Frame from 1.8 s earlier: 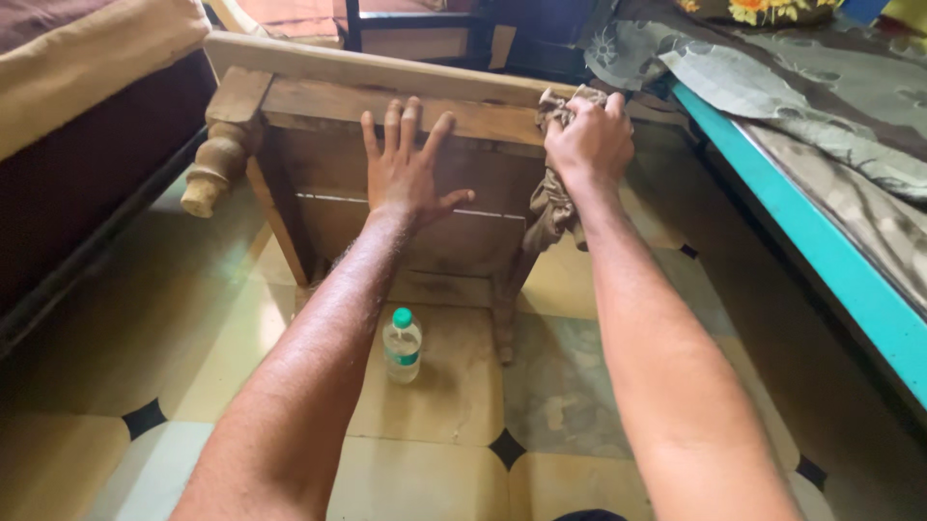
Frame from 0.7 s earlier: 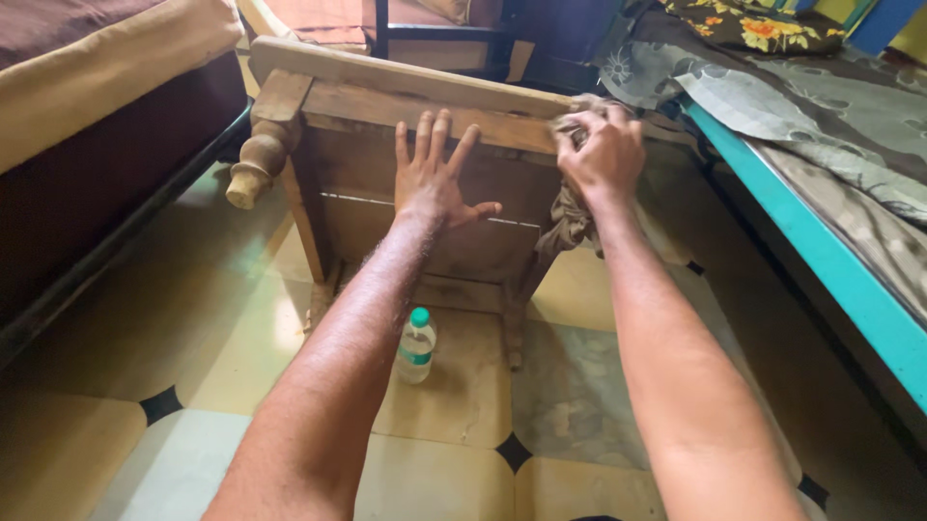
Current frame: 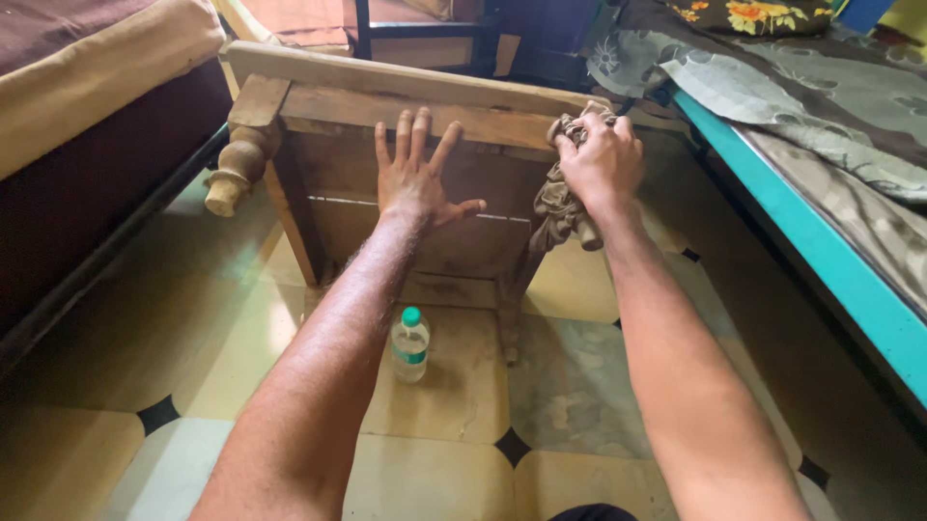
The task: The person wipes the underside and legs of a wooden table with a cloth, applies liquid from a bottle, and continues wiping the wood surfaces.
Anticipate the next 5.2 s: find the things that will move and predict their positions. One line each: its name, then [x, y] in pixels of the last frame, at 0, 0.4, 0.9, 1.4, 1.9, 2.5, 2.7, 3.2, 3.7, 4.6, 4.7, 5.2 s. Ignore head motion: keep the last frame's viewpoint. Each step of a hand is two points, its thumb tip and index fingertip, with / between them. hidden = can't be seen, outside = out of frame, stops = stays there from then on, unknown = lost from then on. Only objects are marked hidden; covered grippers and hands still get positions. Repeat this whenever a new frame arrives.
crumpled beige cloth: [568, 179] [562, 193] [562, 179] [566, 184] [592, 188] [604, 181] [575, 168] [590, 191] [595, 187] [602, 200] [601, 204] [592, 202]
left hand: [480, 210]/[454, 119] [476, 212]/[451, 118] [482, 218]/[450, 124] [483, 218]/[453, 124] [551, 162]/[486, 133] [565, 173]/[574, 199] [547, 184]/[568, 211] [619, 178]/[571, 189] [612, 192]/[573, 192] [605, 199]/[581, 224] [611, 200]/[582, 234] [633, 221]/[582, 235]
right hand: [556, 139]/[577, 121] [562, 166]/[578, 152] [575, 119]/[598, 116] [568, 136]/[599, 129] [575, 187]/[608, 175] [589, 178]/[601, 170] [531, 199]/[548, 177] [594, 181]/[589, 182] [599, 189]/[591, 196] [578, 203]/[623, 200] [583, 202]/[605, 214] [595, 206]/[581, 229]

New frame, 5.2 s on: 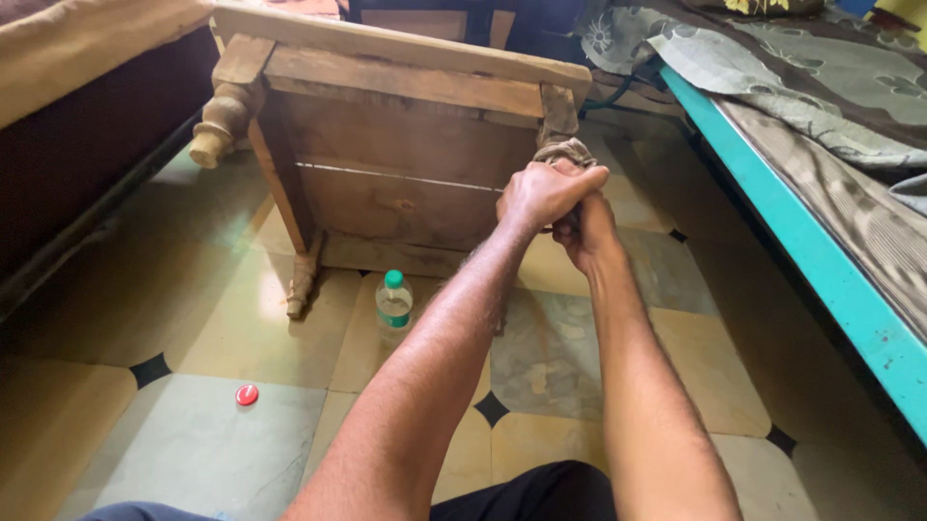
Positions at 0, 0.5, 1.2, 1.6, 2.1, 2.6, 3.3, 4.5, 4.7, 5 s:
crumpled beige cloth: [566, 159] [571, 159] [581, 169] [579, 141] [541, 44] [532, 67] [529, 65] [493, 84] [456, 86] [468, 96]
left hand: [603, 176]/[559, 194] [599, 178]/[545, 178] [593, 185]/[546, 191] [571, 148]/[527, 149] [470, 26]/[471, 29] [488, 93]/[474, 65] [449, 105]/[466, 81] [426, 103]/[421, 62] [423, 107]/[422, 64] [417, 104]/[425, 61]
right hand: [569, 164]/[556, 187] [570, 163]/[567, 169] [570, 171]/[591, 174] [579, 148]/[607, 132] [492, 58]/[550, 19] [526, 53]/[553, 53] [511, 79]/[542, 56] [471, 85]/[506, 86] [463, 112]/[497, 91] [464, 128]/[496, 107]

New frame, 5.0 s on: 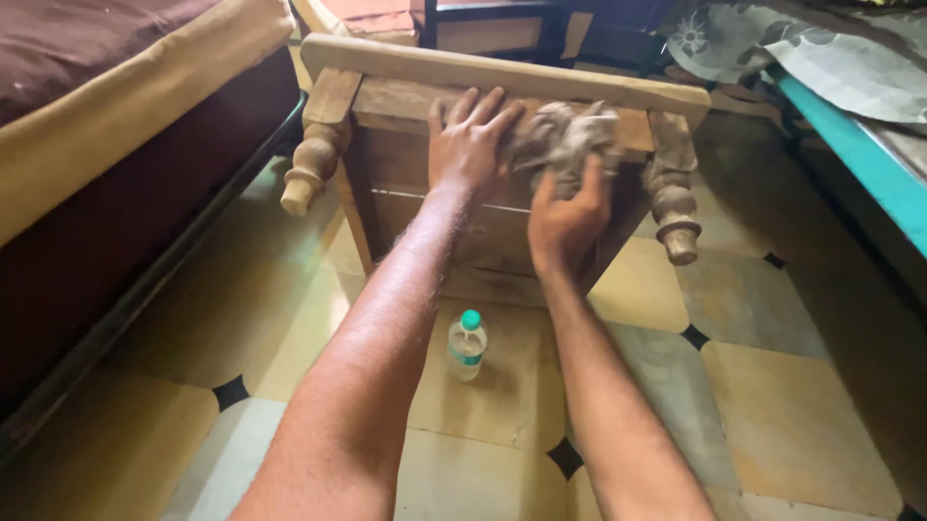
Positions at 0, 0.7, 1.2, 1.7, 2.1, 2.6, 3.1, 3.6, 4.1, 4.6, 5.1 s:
crumpled beige cloth: [566, 142] [625, 156] [565, 194] [545, 236] [482, 262] [501, 258] [469, 210] [374, 95] [450, 124] [455, 114] [440, 114]
left hand: [509, 150]/[521, 104] [513, 153]/[517, 103] [525, 155]/[523, 103] [539, 254]/[545, 231] [463, 252]/[467, 234] [494, 250]/[511, 237] [401, 137]/[339, 72] [340, 132]/[317, 91] [338, 136]/[326, 90] stops
right hand: [558, 176]/[597, 155] [598, 169]/[616, 163] [545, 202]/[563, 191] [509, 266]/[547, 235] [459, 332]/[489, 276] [469, 289]/[534, 240] [456, 227]/[496, 193] [357, 144]/[344, 120] [438, 153]/[430, 139] [462, 140]/[456, 132] [440, 145]/[432, 133]

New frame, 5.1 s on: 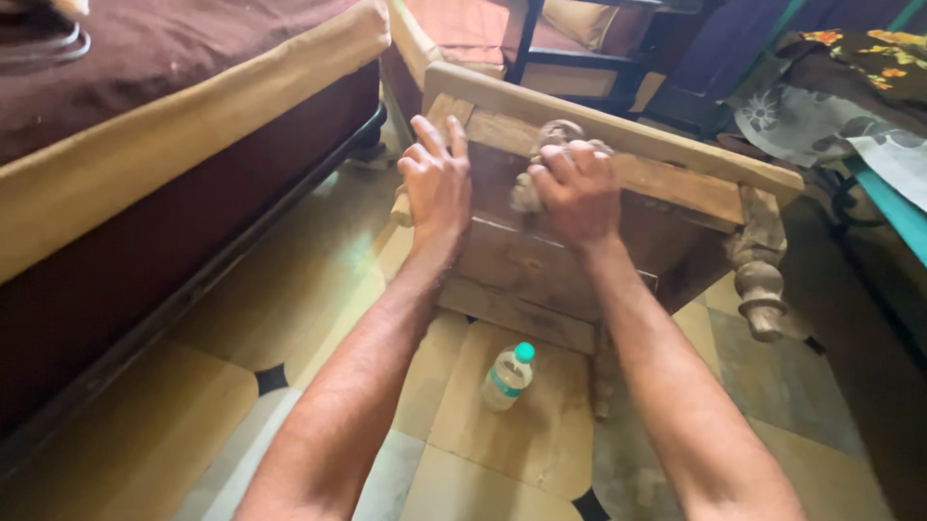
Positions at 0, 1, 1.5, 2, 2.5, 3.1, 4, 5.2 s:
crumpled beige cloth: [553, 159] [730, 193] [483, 116] [716, 186] [483, 115] [611, 152] [747, 214] [765, 305]
left hand: [443, 160]/[446, 115] [443, 158]/[447, 116] [448, 162]/[445, 120] [448, 159]/[447, 118] [444, 157]/[430, 119] [445, 152]/[435, 114] [602, 228]/[603, 140] [642, 269]/[640, 170]
right hand: [546, 188]/[541, 175] [738, 174]/[774, 167] [487, 131]/[509, 109] [728, 176]/[738, 177] [480, 131]/[503, 103] [611, 167]/[634, 136] [774, 185]/[791, 181] [795, 283]/[754, 290]

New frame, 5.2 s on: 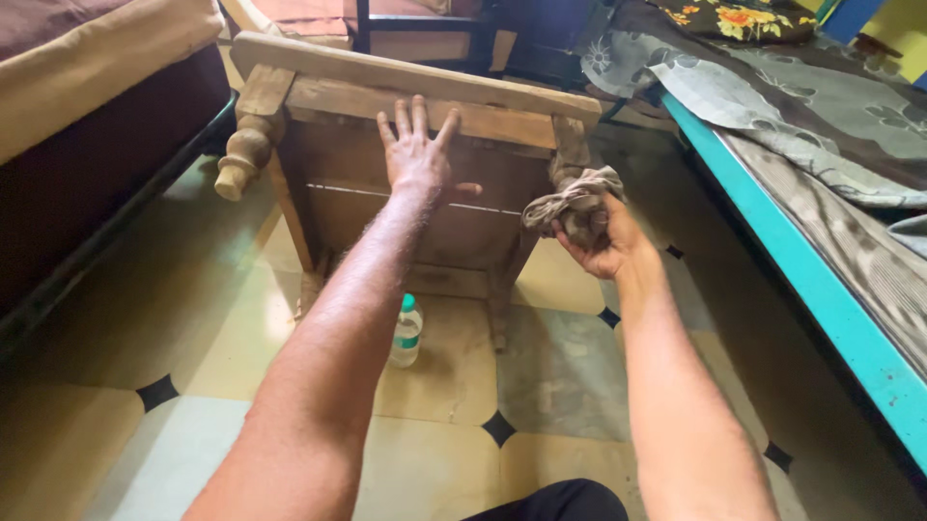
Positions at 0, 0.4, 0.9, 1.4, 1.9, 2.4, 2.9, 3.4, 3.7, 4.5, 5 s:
crumpled beige cloth: [577, 205] [535, 185] [586, 189] [584, 201] [594, 213] [478, 146] [226, 96] [205, 76] [211, 87] [240, 63] [313, 78]
left hand: [475, 197]/[453, 106] [470, 201]/[450, 109] [463, 206]/[449, 113] [449, 199]/[441, 120] [277, 159]/[215, 152] [273, 163]/[243, 171] [235, 151]/[246, 161] [209, 123]/[230, 150] [214, 132]/[235, 155] [208, 128]/[230, 153] [217, 131]/[233, 150]
right hand: [591, 181]/[568, 195] [547, 183]/[584, 157] [573, 180]/[586, 176] [567, 202]/[588, 195] [578, 212]/[582, 201] [475, 147]/[508, 120] [219, 103]/[280, 78] [209, 89]/[224, 53] [214, 95]/[224, 69] [271, 52]/[253, 15] [336, 59]/[334, 35]

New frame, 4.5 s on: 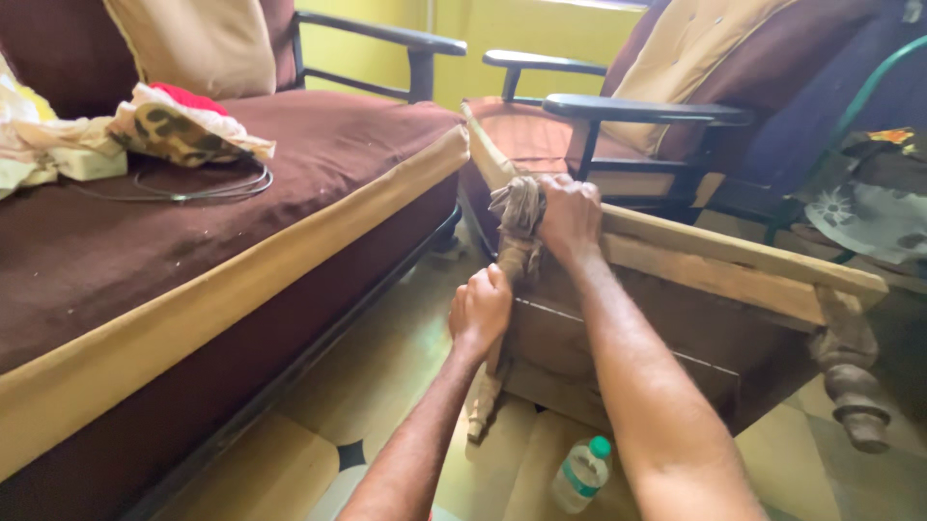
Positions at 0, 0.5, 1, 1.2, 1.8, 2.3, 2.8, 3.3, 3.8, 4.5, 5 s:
crumpled beige cloth: [519, 214] [578, 232] [568, 231] [642, 245] [612, 235] [718, 260] [757, 264] [680, 242] [751, 257] [634, 237] [827, 326]
left hand: [492, 265]/[494, 281] [496, 268]/[496, 279] [498, 268]/[496, 279] [501, 267]/[500, 280] [575, 287]/[590, 209] [586, 318]/[592, 233] [593, 320]/[593, 234] [595, 318]/[591, 232] [603, 320]/[597, 232] [589, 315]/[589, 238] [531, 272]/[521, 278]
right hand: [545, 208]/[539, 181] [603, 221]/[605, 202] [602, 221]/[582, 196] [661, 237]/[659, 212] [644, 228]/[622, 203] [748, 247]/[734, 224] [803, 255]/[777, 231] [723, 238]/[705, 212] [770, 241]/[757, 226] [647, 235]/[656, 208] [841, 319]/[874, 308]

